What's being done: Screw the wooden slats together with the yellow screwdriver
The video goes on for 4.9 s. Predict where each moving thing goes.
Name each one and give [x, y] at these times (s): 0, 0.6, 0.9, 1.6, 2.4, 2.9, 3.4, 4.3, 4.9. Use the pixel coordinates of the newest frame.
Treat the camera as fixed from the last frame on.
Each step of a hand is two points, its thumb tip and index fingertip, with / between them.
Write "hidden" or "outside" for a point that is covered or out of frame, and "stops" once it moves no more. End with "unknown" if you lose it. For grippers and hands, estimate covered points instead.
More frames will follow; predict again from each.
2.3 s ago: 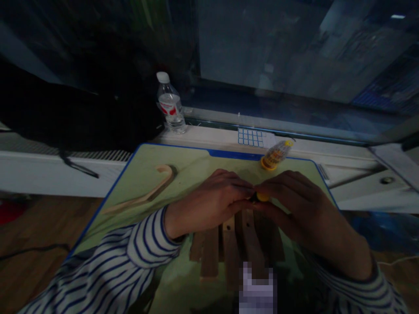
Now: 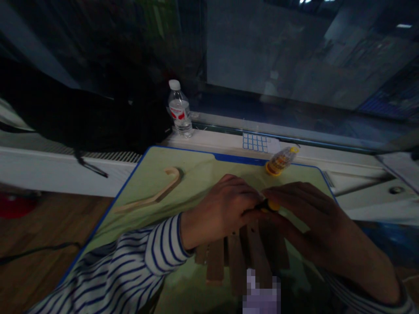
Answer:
left hand: [265, 219]/[262, 210] [264, 214]/[264, 211] [266, 216]/[265, 208] [251, 213]/[265, 198] [217, 180]/[217, 174] [197, 173]/[201, 171] [231, 194]/[236, 179] [245, 200]/[259, 191] [249, 195]/[254, 191]
right hand: [274, 220]/[263, 199] [271, 215]/[264, 203] [271, 215]/[265, 202] [269, 215]/[261, 201] [271, 217]/[265, 206] [278, 220]/[266, 207] [279, 211]/[272, 205] [271, 211]/[264, 198] [274, 208]/[265, 205]

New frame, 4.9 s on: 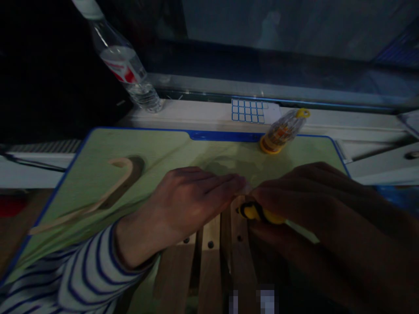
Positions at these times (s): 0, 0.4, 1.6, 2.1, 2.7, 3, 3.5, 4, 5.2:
yellow and black screwdriver: [259, 212] [262, 214] [260, 224] [256, 231] [262, 210] [261, 212] [250, 213] [257, 212] [261, 205]
left hand: [231, 195]/[240, 184] [217, 222]/[223, 200] outside outside outside outside outside outside outside
right hand: [270, 232]/[251, 229] [267, 235]/[258, 215] [252, 252]/[260, 224] [252, 257]/[241, 225] [265, 229]/[258, 196] [261, 224]/[257, 204] [258, 229]/[245, 209] [255, 221]/[256, 201] [252, 218]/[257, 193]

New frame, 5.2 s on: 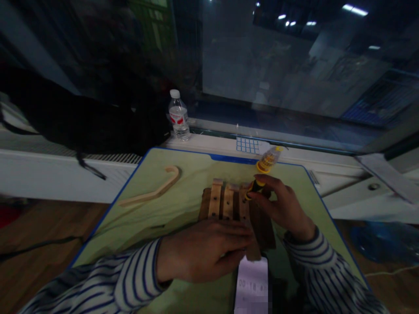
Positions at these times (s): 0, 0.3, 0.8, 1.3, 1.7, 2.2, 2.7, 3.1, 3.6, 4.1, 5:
left hand: [246, 257]/[262, 251] [247, 257]/[261, 251] [246, 257]/[262, 253] [248, 256]/[262, 250] [247, 258]/[261, 252] [248, 257]/[264, 252] [244, 198]/[247, 183] [251, 197]/[249, 194] [249, 196]/[251, 192] stops
right hand: [252, 197]/[254, 179] [251, 196]/[254, 180] [254, 198]/[250, 183] [251, 198]/[251, 182] [259, 195]/[257, 177] [254, 198]/[253, 183] [265, 189]/[253, 180] [258, 187]/[248, 181] [255, 187]/[253, 181] [261, 187]/[245, 181] [256, 189]/[249, 180]

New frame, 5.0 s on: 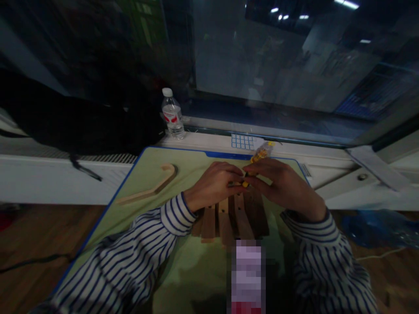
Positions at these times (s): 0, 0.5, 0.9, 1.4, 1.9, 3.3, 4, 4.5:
right hand: [248, 182]/[241, 174] [247, 181]/[237, 174] [244, 186]/[239, 177] [245, 182]/[242, 173] [243, 184]/[242, 184] [254, 179]/[243, 162] [251, 182]/[238, 176] [247, 181]/[242, 176]

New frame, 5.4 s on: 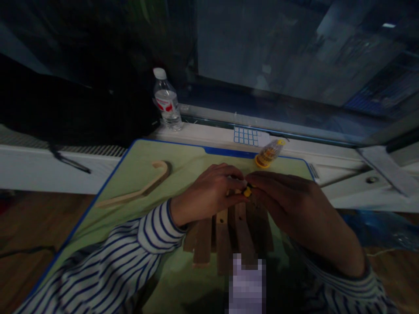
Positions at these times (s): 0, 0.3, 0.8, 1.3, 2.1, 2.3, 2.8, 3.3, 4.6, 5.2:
left hand: [245, 200]/[247, 195] [245, 200]/[248, 196] [246, 202]/[247, 192] [244, 202]/[245, 192] [243, 202]/[247, 194] [245, 202]/[249, 196] [235, 193]/[248, 187] [239, 202]/[246, 185] [242, 202]/[246, 185] [238, 203]/[249, 188]
right hand: [260, 195]/[244, 181] [257, 193]/[246, 184] [256, 192]/[246, 180] [260, 196]/[244, 187] [256, 193]/[250, 187] [255, 198]/[240, 182] [252, 196]/[244, 186] [251, 194]/[247, 186] [249, 196]/[251, 186] [257, 201]/[239, 184]

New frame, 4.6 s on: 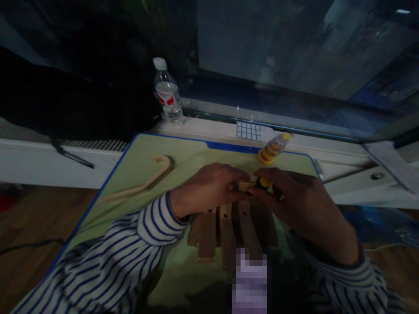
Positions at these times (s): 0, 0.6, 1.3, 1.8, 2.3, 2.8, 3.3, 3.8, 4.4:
yellow and black screwdriver: [261, 183] [252, 189] [262, 184] [254, 184] [257, 187] [260, 183] [259, 184] stops
left hand: [246, 197]/[250, 180] [242, 198]/[253, 183] [242, 198]/[252, 182] [246, 198]/[250, 187] [246, 196]/[252, 184] [246, 197]/[252, 186] [254, 196]/[254, 188] stops
right hand: [255, 191]/[257, 181] [263, 196]/[244, 178] [259, 188]/[266, 188] [257, 189]/[248, 170] [255, 195]/[245, 182] [249, 190]/[257, 188] [256, 193]/[252, 171] [263, 186]/[255, 179] [264, 188]/[260, 181]

